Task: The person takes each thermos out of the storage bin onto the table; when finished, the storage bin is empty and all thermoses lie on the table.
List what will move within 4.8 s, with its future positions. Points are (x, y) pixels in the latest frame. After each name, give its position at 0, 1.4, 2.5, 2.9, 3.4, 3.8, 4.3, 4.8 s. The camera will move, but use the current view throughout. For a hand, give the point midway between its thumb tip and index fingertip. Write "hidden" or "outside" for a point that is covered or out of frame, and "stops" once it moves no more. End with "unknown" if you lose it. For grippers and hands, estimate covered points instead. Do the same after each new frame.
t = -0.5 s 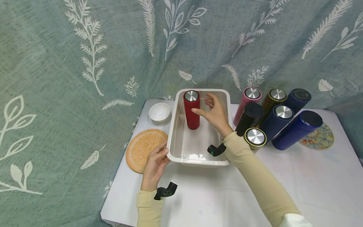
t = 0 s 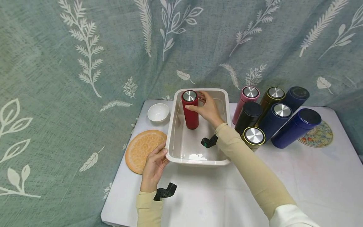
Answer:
red thermos with silver lid: (191, 110) (191, 112) (206, 105) (226, 112) (273, 128) (281, 140) (288, 151) (278, 143)
right hand: (186, 98) (182, 102) (199, 94) (221, 101) (274, 122) unknown

